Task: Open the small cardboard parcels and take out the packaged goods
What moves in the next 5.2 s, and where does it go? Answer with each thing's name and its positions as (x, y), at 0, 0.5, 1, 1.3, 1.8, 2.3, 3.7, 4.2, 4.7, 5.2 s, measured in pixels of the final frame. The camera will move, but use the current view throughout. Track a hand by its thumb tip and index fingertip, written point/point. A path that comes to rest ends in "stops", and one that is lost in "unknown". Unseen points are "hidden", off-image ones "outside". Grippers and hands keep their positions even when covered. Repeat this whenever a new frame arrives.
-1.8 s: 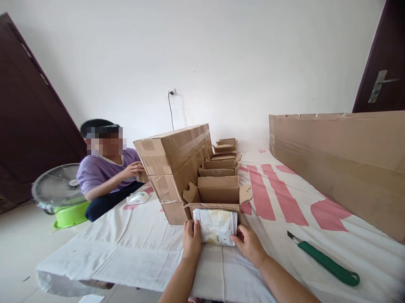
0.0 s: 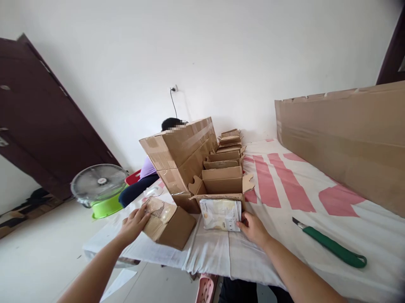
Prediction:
small taped cardboard parcel with torn flap: (168, 223) (213, 245) (254, 258) (259, 259) (263, 252) (250, 253) (255, 251) (259, 250) (260, 251) (253, 256)
green utility knife: (331, 245) (331, 245) (331, 245) (312, 234) (304, 202) (218, 249) (257, 247) (319, 241) (297, 258) (297, 258)
left hand: (147, 212)/(147, 204) (178, 245)/(180, 226) (220, 274)/(207, 229) (222, 277)/(227, 234) (230, 287)/(219, 225) (231, 288)/(219, 225) (232, 283)/(222, 226) (233, 282)/(222, 227) (232, 285)/(223, 226) (233, 287)/(223, 225)

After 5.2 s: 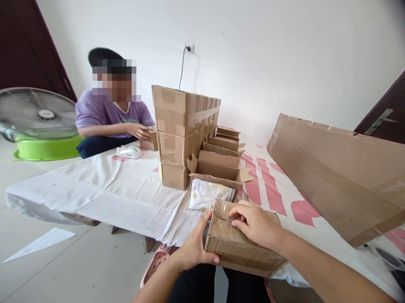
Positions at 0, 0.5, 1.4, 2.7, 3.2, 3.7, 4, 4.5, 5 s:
right hand: (235, 221)/(229, 219) (236, 218)/(232, 221) (234, 212)/(233, 219) (339, 283)/(335, 289) (281, 229)/(274, 226) (247, 239)/(244, 241) (251, 234)/(247, 240) (241, 221)/(239, 231) (243, 224)/(236, 227)

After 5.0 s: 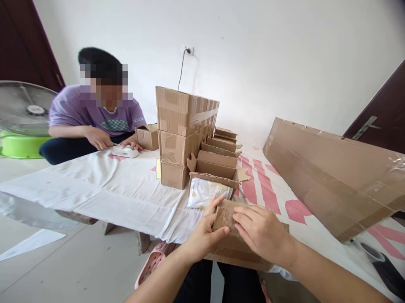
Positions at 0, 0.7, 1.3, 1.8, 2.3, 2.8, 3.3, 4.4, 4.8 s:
left hand: (231, 229)/(233, 219) (231, 229)/(233, 217) (226, 228)/(230, 211) (215, 242)/(231, 239) (210, 247)/(230, 244) (216, 259)/(223, 229) (236, 235)/(231, 230) (228, 238)/(219, 219) (223, 240)/(208, 221)
right hand: (241, 218)/(234, 221) (242, 206)/(238, 213) (335, 254)/(333, 260) (329, 248)/(337, 261) (248, 260)/(245, 225) (251, 234)/(249, 206) (260, 231)/(250, 207) (280, 228)/(280, 230) (270, 246)/(269, 242)

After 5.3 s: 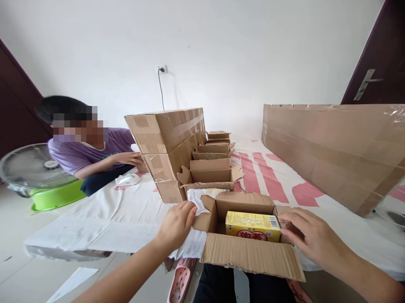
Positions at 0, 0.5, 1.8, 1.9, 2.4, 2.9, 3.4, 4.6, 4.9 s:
small taped cardboard parcel with torn flap: (247, 236) (243, 235) (244, 238) (245, 241) (248, 239) (245, 224) (248, 223) (207, 186) (207, 186)
yellow snack box: (252, 227) (252, 227) (252, 227) (250, 228) (256, 212) (238, 162) (249, 162) (206, 212) (206, 209)
white plastic packet: (202, 198) (209, 191) (219, 178) (219, 178) (219, 178) (219, 178) (219, 178) hidden hidden
open empty cardboard box: (210, 174) (211, 173) (214, 156) stops
left hand: (197, 212)/(196, 217) (209, 209)/(216, 198) (232, 188)/(235, 186) (238, 212)/(242, 202) (239, 216)/(247, 199) (234, 172)/(225, 160) (239, 200)/(233, 183) (190, 224)/(195, 213) (204, 220)/(206, 217)
right hand: (283, 226)/(277, 221) (269, 233)/(262, 226) (271, 233)/(265, 231) (270, 232)/(265, 230) (275, 230)/(278, 200) (251, 169)/(252, 160) (258, 171)/(262, 163) (219, 219)/(222, 207) (221, 219)/(224, 205)

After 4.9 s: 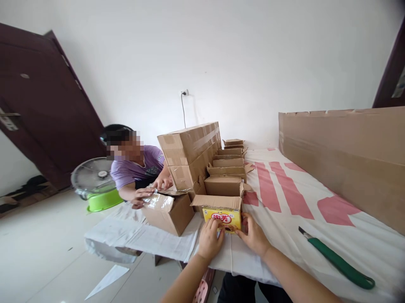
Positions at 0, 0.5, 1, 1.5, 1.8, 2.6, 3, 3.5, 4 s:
small cardboard parcel with shiny tape: (168, 211) (168, 211) (168, 211) (168, 211) (168, 211) (168, 211) (168, 211) (170, 211) (178, 223)
left hand: (220, 230)/(222, 227) (219, 228)/(221, 227) (219, 228)/(221, 229) (219, 227)/(221, 224) (219, 229)/(220, 221) (218, 231)/(221, 230) (182, 215)/(184, 210) (164, 199)/(161, 193) (165, 207)/(168, 201)
right hand: (237, 230)/(240, 215) (239, 228)/(241, 224) (240, 229)/(241, 225) (240, 229)/(241, 225) (241, 229)/(241, 227) (241, 229)/(241, 229) stops

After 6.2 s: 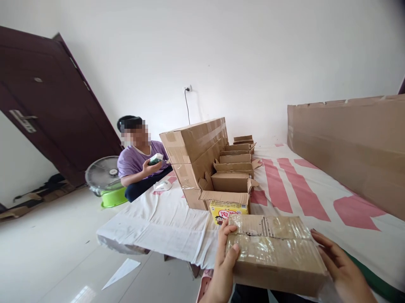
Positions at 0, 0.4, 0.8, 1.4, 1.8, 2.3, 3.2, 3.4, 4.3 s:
green utility knife: (373, 279) (330, 248) (333, 224) (269, 221) (248, 240) (252, 243) (313, 245) stops
small cardboard parcel with shiny tape: (275, 252) (273, 253) (273, 257) (268, 260) (261, 263) (259, 263) (259, 258) (258, 257) (268, 255)
left hand: (234, 242)/(234, 229) (235, 244)/(234, 225) (237, 239)/(236, 221) (236, 239)/(233, 220) stops

